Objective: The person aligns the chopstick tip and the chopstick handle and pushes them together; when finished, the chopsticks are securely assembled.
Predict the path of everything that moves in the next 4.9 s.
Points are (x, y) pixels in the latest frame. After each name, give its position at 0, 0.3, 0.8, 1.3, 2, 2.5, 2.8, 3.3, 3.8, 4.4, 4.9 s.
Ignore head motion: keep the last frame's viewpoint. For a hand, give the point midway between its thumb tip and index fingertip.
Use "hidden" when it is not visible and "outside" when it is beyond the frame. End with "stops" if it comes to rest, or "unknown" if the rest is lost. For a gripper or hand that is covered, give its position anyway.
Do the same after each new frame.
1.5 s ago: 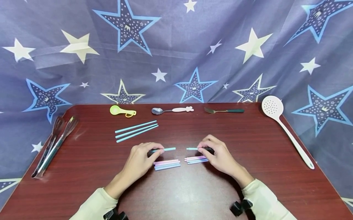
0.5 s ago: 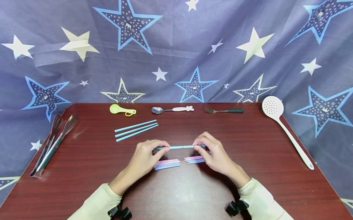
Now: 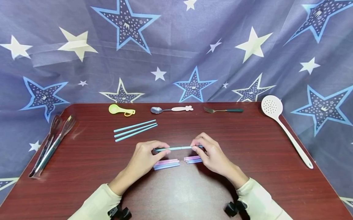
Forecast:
teal chopstick handle: (169, 149) (169, 150) (169, 149) (158, 143) (131, 138) (129, 139) stops
teal chopstick tip: (192, 147) (192, 147) (191, 148) (184, 142) (153, 131) (149, 131) stops
left hand: (166, 149) (166, 150) (166, 150) (154, 143) (130, 137) (127, 138) (127, 138) (142, 144) (160, 161) (159, 162) (160, 159)
right hand: (188, 147) (188, 147) (186, 148) (190, 143) (194, 157) stops

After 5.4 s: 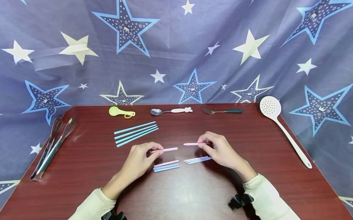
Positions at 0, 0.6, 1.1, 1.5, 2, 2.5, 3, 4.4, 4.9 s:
pink chopstick handle: (165, 150) (165, 146) (165, 147) (166, 147) (166, 149) (166, 149) (167, 149) (130, 143) (129, 144)
pink chopstick tip: (196, 144) (192, 144) (192, 145) (192, 145) (192, 145) (192, 146) (191, 145) (153, 137) (151, 137)
left hand: (160, 150) (160, 147) (160, 147) (160, 148) (161, 149) (161, 150) (163, 149) (126, 143) (125, 145)
right hand: (194, 145) (190, 145) (191, 145) (191, 145) (190, 146) (190, 146) (189, 146) (194, 157) (193, 159)

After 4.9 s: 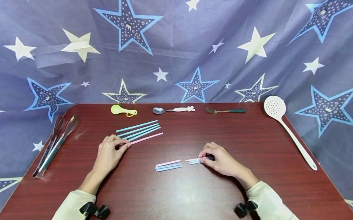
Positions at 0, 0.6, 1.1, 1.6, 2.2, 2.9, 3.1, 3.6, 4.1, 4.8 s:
pink chopstick handle: (168, 163) (168, 163) (169, 162) (168, 165) (168, 164) (166, 160) (165, 156) (166, 147) stops
pink chopstick tip: (197, 159) (197, 159) (197, 159) (198, 159) (198, 159) (200, 154) (201, 149) (194, 143) (193, 145) (192, 147)
left hand: (127, 143) (136, 144) (167, 162) (167, 164) (167, 164) (165, 159) (163, 156) (164, 147) stops
right hand: (195, 159) (195, 159) (195, 159) (195, 158) (195, 159) (198, 154) (199, 150) (192, 144) (191, 146) (190, 147)

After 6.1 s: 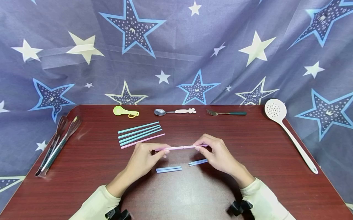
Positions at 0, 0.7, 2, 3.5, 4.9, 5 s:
pink chopstick handle: (169, 149) (169, 150) (137, 149) (133, 148) stops
pink chopstick tip: (194, 146) (194, 147) (162, 143) (156, 140) stops
blue chopstick handle: (169, 168) (169, 168) (169, 168) (169, 168) (166, 157) (166, 154)
blue chopstick tip: (200, 161) (200, 161) (200, 161) (200, 161) (204, 153) (205, 148)
left hand: (167, 150) (167, 151) (135, 148) (156, 160) (164, 157) (164, 154)
right hand: (191, 146) (190, 148) (196, 155) (196, 160) (201, 152) (201, 149)

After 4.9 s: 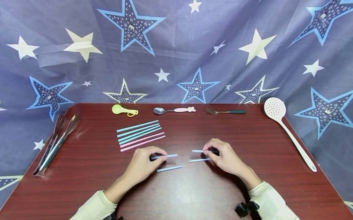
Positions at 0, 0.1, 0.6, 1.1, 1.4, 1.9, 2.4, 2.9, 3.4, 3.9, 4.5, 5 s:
blue chopstick handle: (165, 156) (165, 153) (168, 143) (169, 145) (170, 145) (171, 147) (172, 147) (172, 148) (168, 152) (146, 152) (135, 151) (135, 151)
blue chopstick tip: (204, 152) (204, 147) (201, 139) (197, 142) (196, 144) (196, 145) (195, 145) (194, 146) (192, 147) (170, 145) (157, 144) (157, 143)
left hand: (164, 156) (164, 153) (167, 143) (167, 144) (169, 145) (169, 146) (170, 147) (170, 148) (163, 150) (142, 150) (133, 150) (134, 149)
right hand: (200, 151) (201, 148) (198, 139) (194, 143) (193, 144) (193, 145) (192, 146) (190, 145) (193, 146) (201, 149) (197, 159) (196, 160)

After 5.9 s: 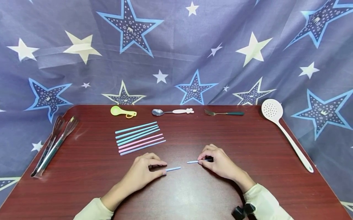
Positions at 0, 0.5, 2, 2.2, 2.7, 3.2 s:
blue chopstick handle: (168, 170) (168, 170) (167, 149) (168, 150) stops
blue chopstick tip: (199, 161) (199, 162) (195, 148) stops
left hand: (163, 167) (164, 170) (162, 150) stops
right hand: (195, 161) (194, 161) (192, 149) (192, 149) stops

